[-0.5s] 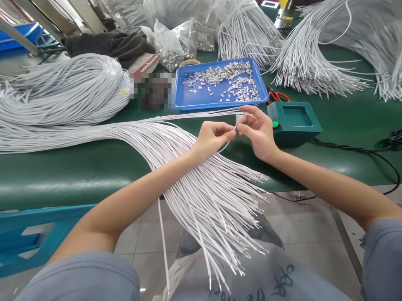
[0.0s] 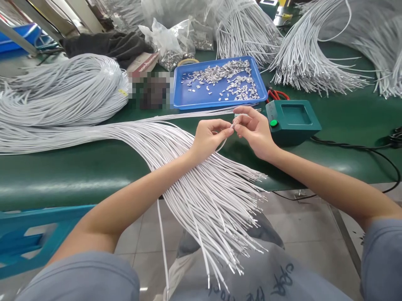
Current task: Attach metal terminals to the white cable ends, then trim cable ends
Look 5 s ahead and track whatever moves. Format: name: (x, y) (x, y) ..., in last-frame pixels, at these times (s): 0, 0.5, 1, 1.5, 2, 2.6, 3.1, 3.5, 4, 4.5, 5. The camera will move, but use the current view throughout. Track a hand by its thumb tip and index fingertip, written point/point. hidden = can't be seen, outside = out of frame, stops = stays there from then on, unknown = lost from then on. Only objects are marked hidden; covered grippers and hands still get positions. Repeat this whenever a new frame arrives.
left hand: (239, 129)/(235, 133) (242, 129)/(234, 135) (235, 121)/(231, 129) (243, 130)/(234, 137) (241, 128)/(235, 136) (240, 127)/(234, 135) (242, 131)/(233, 136) (242, 130)/(233, 134) (242, 131)/(233, 138) (231, 126)/(229, 133) (234, 129)/(228, 135)
right hand: (232, 127)/(232, 113) (237, 127)/(230, 111) (239, 126)/(231, 111) (232, 125)/(232, 109) (236, 122)/(232, 113) (236, 121)/(240, 127) (229, 127)/(234, 130) (231, 126)/(232, 130) (233, 128)/(237, 133) (234, 126)/(231, 126) (230, 126)/(226, 130)

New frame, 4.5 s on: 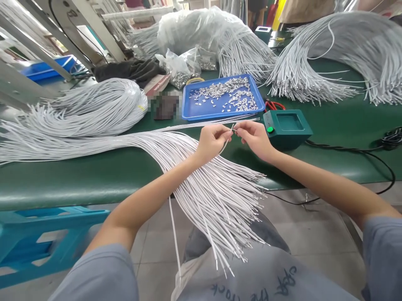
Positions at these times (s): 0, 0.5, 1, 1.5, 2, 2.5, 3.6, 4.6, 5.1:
white cable: (225, 145) (223, 146) (229, 132) (222, 140) (226, 145) (225, 145) (201, 145) (204, 124) (211, 117)
left hand: (233, 132)/(232, 139) (236, 135)/(231, 140) (228, 133)/(230, 137) (232, 123)/(236, 115) (235, 129)/(236, 123) (235, 130)/(236, 124) (245, 142)/(245, 137) (192, 125)/(197, 126) (201, 118)/(200, 121)
right hand: (236, 133)/(234, 132) (233, 133)/(229, 137) (229, 132)/(233, 137) (249, 127)/(251, 121) (253, 126)/(254, 127) (253, 127)/(254, 129) (225, 150)/(218, 155) (226, 158)/(218, 162) (226, 156)/(217, 160)

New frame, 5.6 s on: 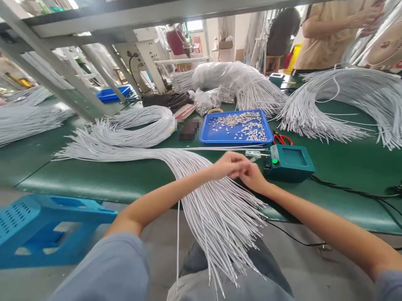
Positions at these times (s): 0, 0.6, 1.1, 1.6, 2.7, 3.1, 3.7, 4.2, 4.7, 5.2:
white cable: (217, 184) (237, 172) stops
left hand: (255, 167)/(249, 172) (245, 164)/(244, 162) (247, 165)/(244, 163) (248, 167)/(243, 164) (250, 167)/(245, 165) (249, 165)/(244, 163) (249, 165)/(247, 167) (247, 162)/(242, 164) stops

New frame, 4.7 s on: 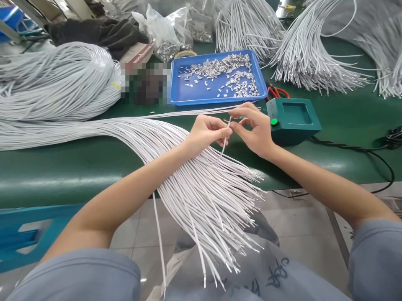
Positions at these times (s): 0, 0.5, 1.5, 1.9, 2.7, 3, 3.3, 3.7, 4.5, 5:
white cable: (224, 146) (224, 145) (225, 148) (224, 147) (223, 147) (228, 148) (215, 143) (224, 144) (223, 146) (222, 140)
left hand: (239, 134)/(230, 136) (239, 131)/(228, 135) (242, 136)/(230, 136) (241, 131)/(232, 135) (241, 128)/(229, 133) (244, 135)/(234, 142) (226, 126)/(226, 131) (235, 130)/(231, 133) (228, 129)/(228, 133) (231, 118)/(235, 106)
right hand: (231, 124)/(225, 116) (233, 124)/(229, 120) (230, 123)/(232, 112) (233, 120)/(232, 112) (228, 123)/(228, 111) (231, 123)/(230, 116) (229, 134)/(233, 125) (234, 123)/(229, 111) (229, 124)/(231, 130) (248, 107)/(242, 100)

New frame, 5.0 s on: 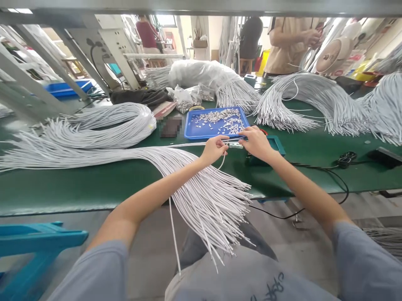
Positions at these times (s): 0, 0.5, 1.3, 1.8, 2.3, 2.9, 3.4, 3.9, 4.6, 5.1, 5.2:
white cable: (222, 162) (225, 164) (224, 165) (217, 144) (206, 142) (220, 140) hidden hidden hidden hidden hidden
white cable: hidden hidden hidden hidden hidden hidden (221, 170) (224, 161) stops
left hand: (228, 147)/(231, 140) (231, 149)/(232, 144) (230, 151)/(231, 145) (235, 152)/(237, 147) (226, 145)/(227, 148) (216, 138)/(210, 144) (240, 153)/(238, 159) (237, 148)/(234, 151) stops
right hand: (239, 140)/(235, 136) (242, 148)/(243, 147) (244, 139)/(243, 136) (243, 133)/(235, 130) (222, 167)/(216, 171) (218, 169)/(212, 172) (223, 160)/(218, 162) (233, 145)/(232, 136) (233, 142)/(234, 135) stops

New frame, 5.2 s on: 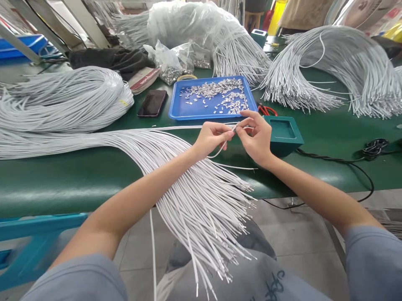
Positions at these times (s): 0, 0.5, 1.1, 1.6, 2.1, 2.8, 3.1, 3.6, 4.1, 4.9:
left hand: (241, 133)/(234, 138) (239, 133)/(234, 137) (244, 137)/(235, 136) (245, 139)/(237, 137) (243, 134)/(235, 135) (246, 136)/(238, 136) (244, 134)/(237, 136) (244, 135)/(237, 135) (234, 123)/(228, 129) (240, 127)/(236, 136)

